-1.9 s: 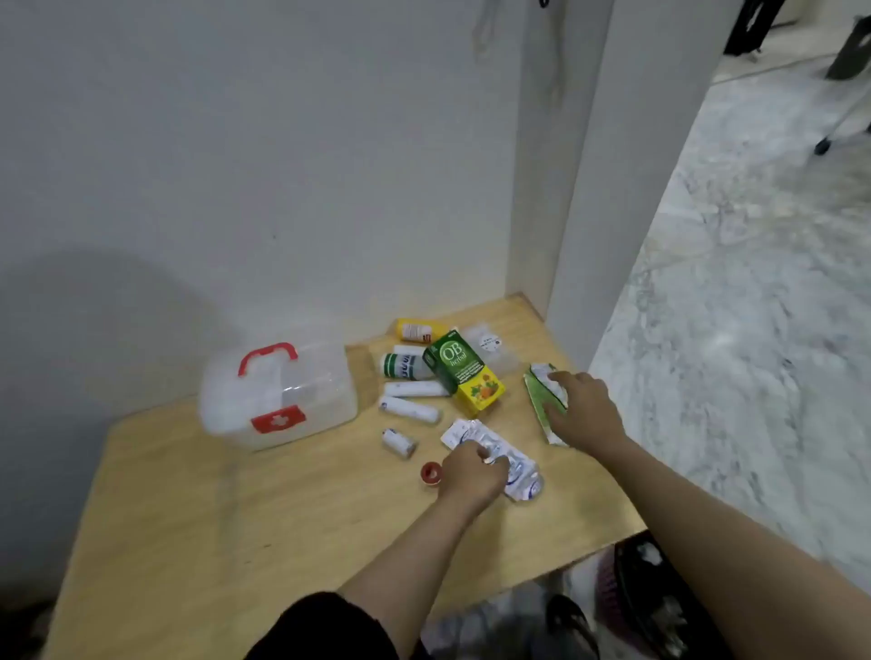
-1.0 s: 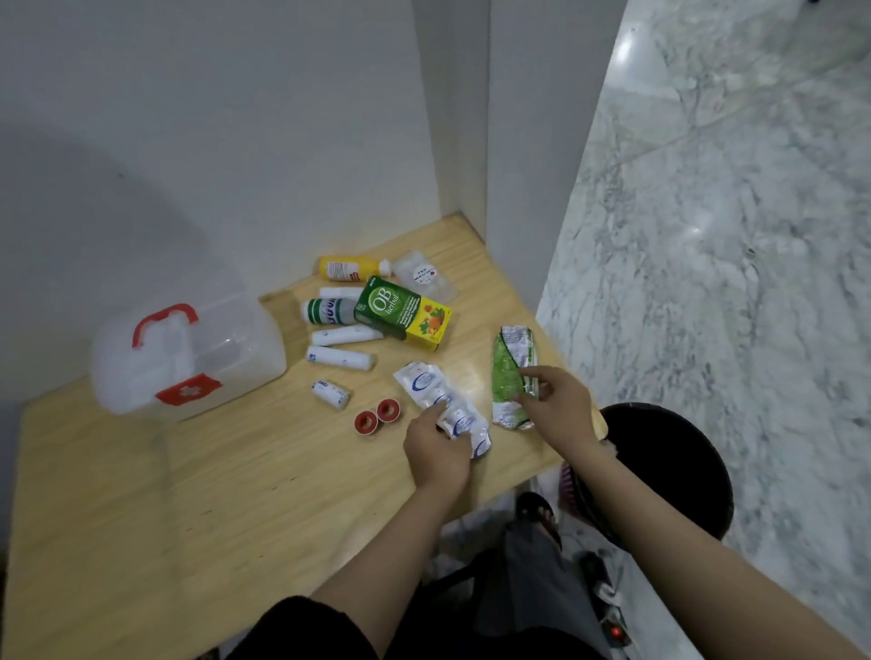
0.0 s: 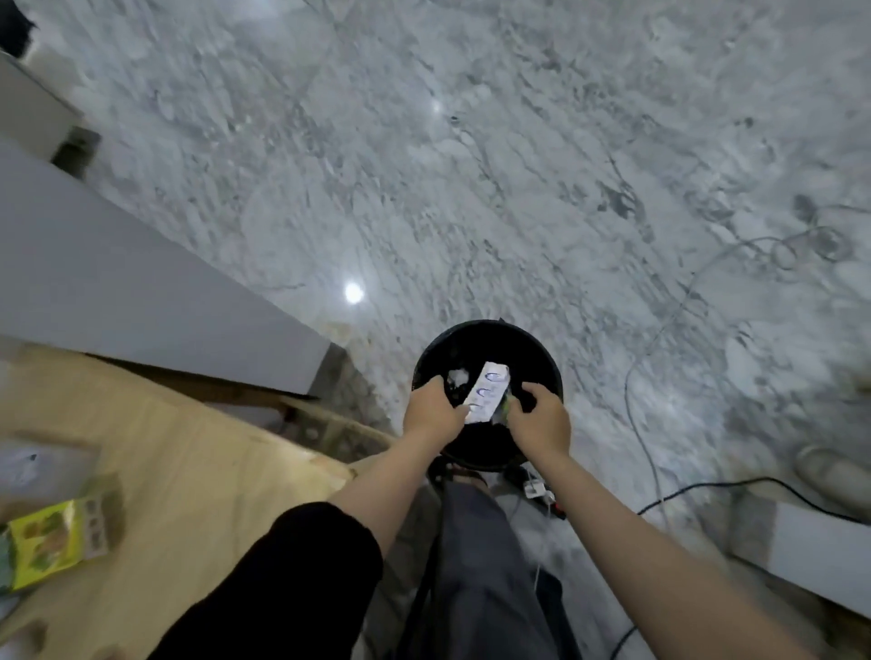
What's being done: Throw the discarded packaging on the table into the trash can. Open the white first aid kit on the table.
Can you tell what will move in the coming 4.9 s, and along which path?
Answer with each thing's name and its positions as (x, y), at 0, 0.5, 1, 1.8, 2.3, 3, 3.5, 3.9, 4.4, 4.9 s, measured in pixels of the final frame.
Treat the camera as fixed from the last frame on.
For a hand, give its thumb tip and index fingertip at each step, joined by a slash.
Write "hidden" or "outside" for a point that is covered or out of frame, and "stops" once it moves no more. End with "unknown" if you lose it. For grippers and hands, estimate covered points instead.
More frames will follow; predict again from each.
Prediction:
white and blue wrapper: (486, 392) (423, 480) outside hidden hidden hidden hidden hidden hidden hidden
left hand: (470, 404)/(445, 384) (374, 390)/(348, 355) outside outside outside outside outside outside outside outside
right hand: (512, 395)/(523, 382) (418, 356)/(422, 337) outside outside outside outside outside outside outside (72, 582)/(15, 565)

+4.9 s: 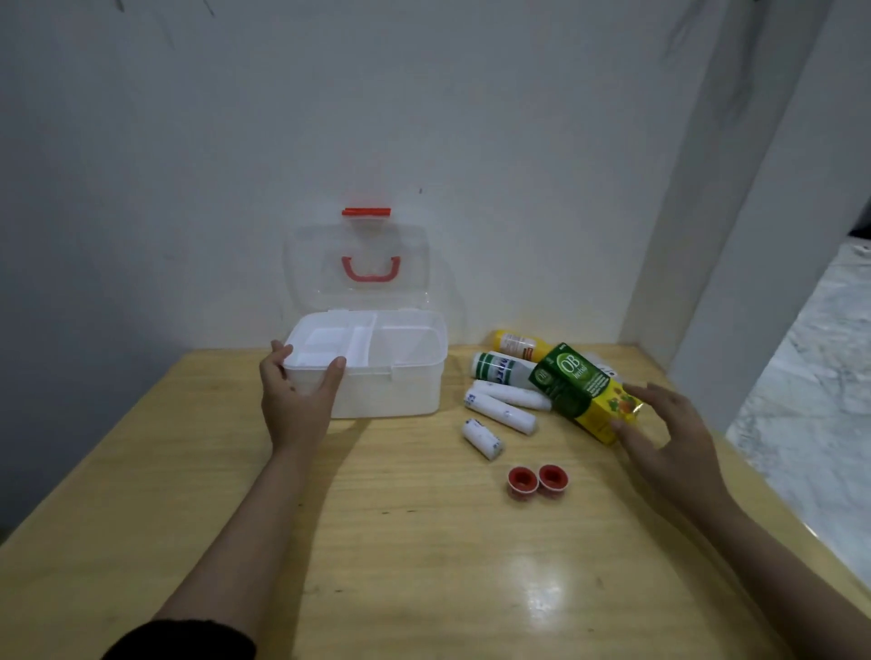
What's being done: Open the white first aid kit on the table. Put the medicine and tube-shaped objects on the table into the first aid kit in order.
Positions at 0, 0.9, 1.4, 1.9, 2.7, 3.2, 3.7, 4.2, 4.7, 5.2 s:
green and yellow medicine box: (587, 392) (434, 311) (395, 349) (384, 355) stops
clear plastic medicine pouch: (603, 366) (603, 366) (603, 366) (603, 366) (590, 371) (574, 317) (406, 329) (384, 342) stops
left hand: (339, 363)/(293, 346) (339, 362)/(286, 342) (342, 363)/(286, 338) (329, 361)/(289, 324) (326, 362)/(292, 328) stops
right hand: (614, 428)/(622, 391) (449, 299)/(453, 287) (392, 350)/(401, 335) (394, 359)/(400, 359) (587, 390)/(597, 376) (572, 335)/(586, 326) (421, 330)/(423, 319) (386, 358)/(388, 334) (374, 348)/(387, 330) (505, 359)/(506, 347)

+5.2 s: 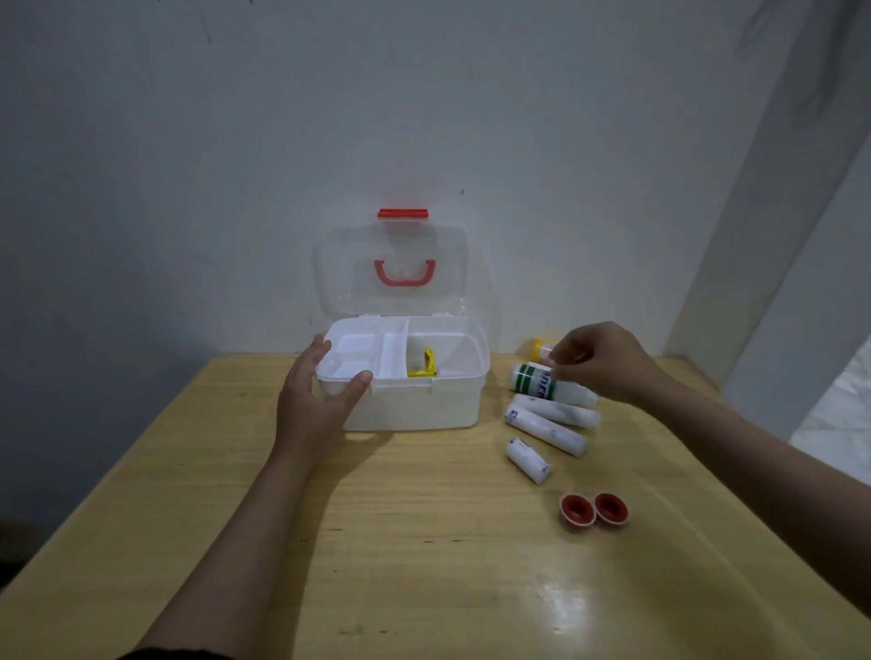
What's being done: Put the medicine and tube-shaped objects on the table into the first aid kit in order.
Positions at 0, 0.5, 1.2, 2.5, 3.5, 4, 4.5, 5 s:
white bottle with green label: (551, 385) (562, 388) (538, 310) (441, 356) (432, 358) stops
yellow bottle with white cap: (543, 350) (543, 350) (543, 350) hidden (568, 358) (550, 316) (475, 336) (465, 362)
right hand: (553, 374)/(553, 361) (587, 402)/(588, 390) (573, 312)/(574, 290) (454, 343)/(446, 327) (598, 371)/(598, 357) (591, 317)/(593, 297) (485, 303)/(483, 290) (469, 354)/(464, 342)

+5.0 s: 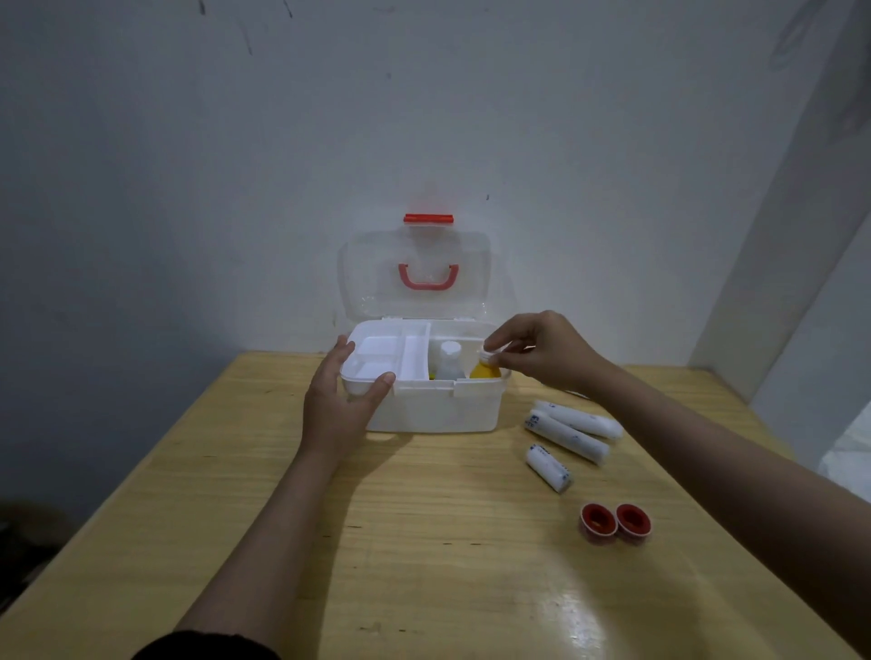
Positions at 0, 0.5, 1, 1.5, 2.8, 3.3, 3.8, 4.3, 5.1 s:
pair of long white bandage rolls: (573, 427) (573, 427) (566, 426) (587, 350) (492, 335) stops
long white bandage roll: (582, 387) (582, 387) (582, 387) (582, 387) (582, 387) (588, 371) (445, 311) (409, 357) (411, 351)
right hand: (491, 359)/(486, 347) (585, 435)/(582, 412) (588, 456)/(582, 435) (615, 376)/(613, 354) (595, 387)/(588, 372) (617, 389)/(612, 378) (462, 311)/(459, 302) (412, 360)/(416, 345) (549, 469)/(549, 460)

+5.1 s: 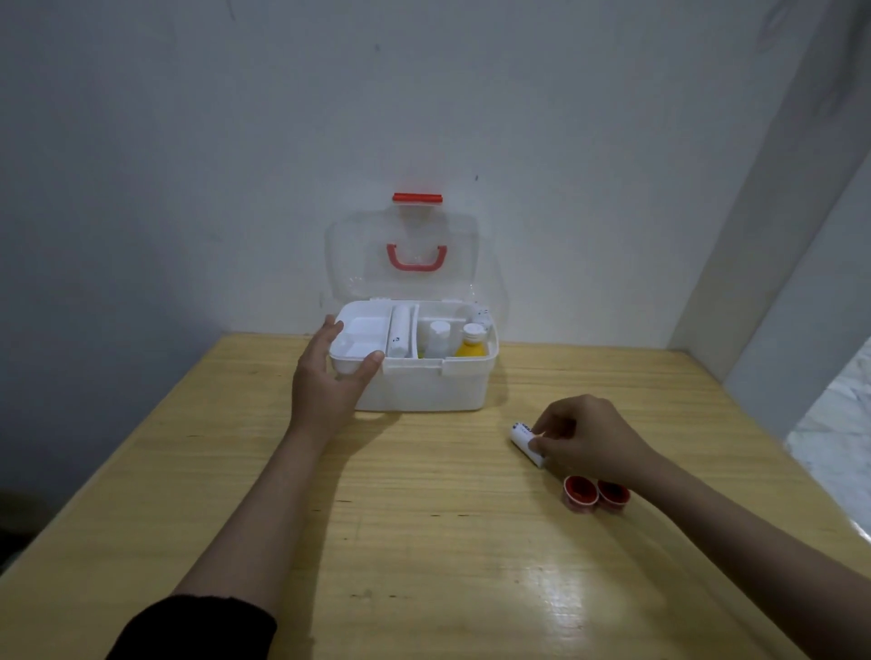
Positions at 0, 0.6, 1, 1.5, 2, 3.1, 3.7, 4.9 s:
short white bandage roll: (528, 444) (414, 301) (356, 345) stops
pair of red tape rolls: (596, 493) (596, 493) (596, 493) (596, 493) (596, 493) (573, 493) (437, 289) (367, 320)
right hand: (534, 443)/(534, 436) (420, 301)/(418, 293) (365, 341)/(362, 333) (437, 335)/(431, 324) (618, 504)/(618, 485) (565, 503)/(559, 488) (429, 296)/(429, 283) (439, 237)/(452, 195)

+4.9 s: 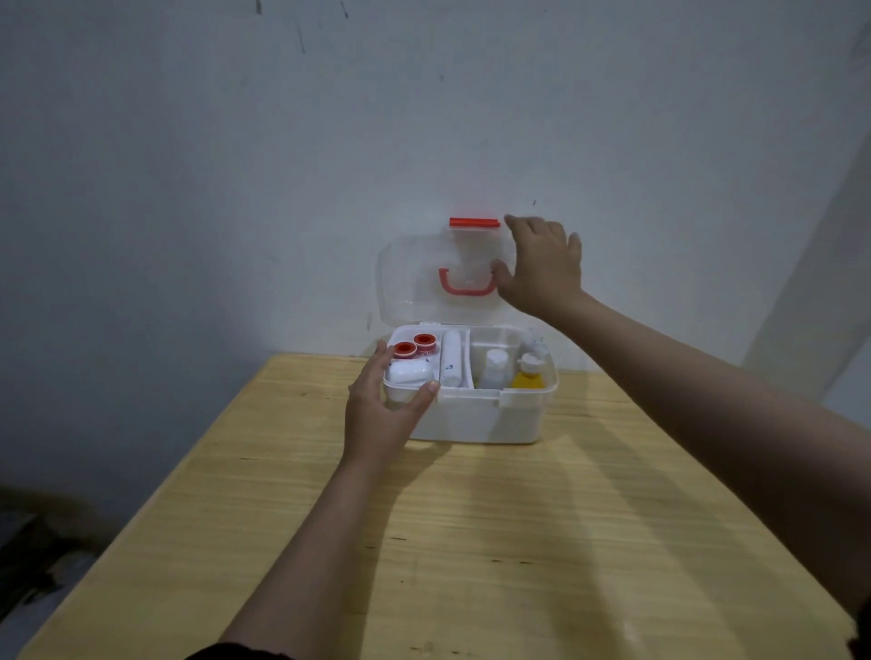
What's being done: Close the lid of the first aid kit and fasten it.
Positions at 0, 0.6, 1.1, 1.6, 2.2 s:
left hand: (433, 384)/(398, 343) (437, 382)/(353, 332) (427, 374)/(416, 339) (425, 374)/(415, 341) (430, 362)/(421, 331)
right hand: (496, 263)/(510, 220) (491, 344)/(500, 316) (494, 333)/(495, 325) (472, 399)/(484, 342) (477, 388)/(486, 336)

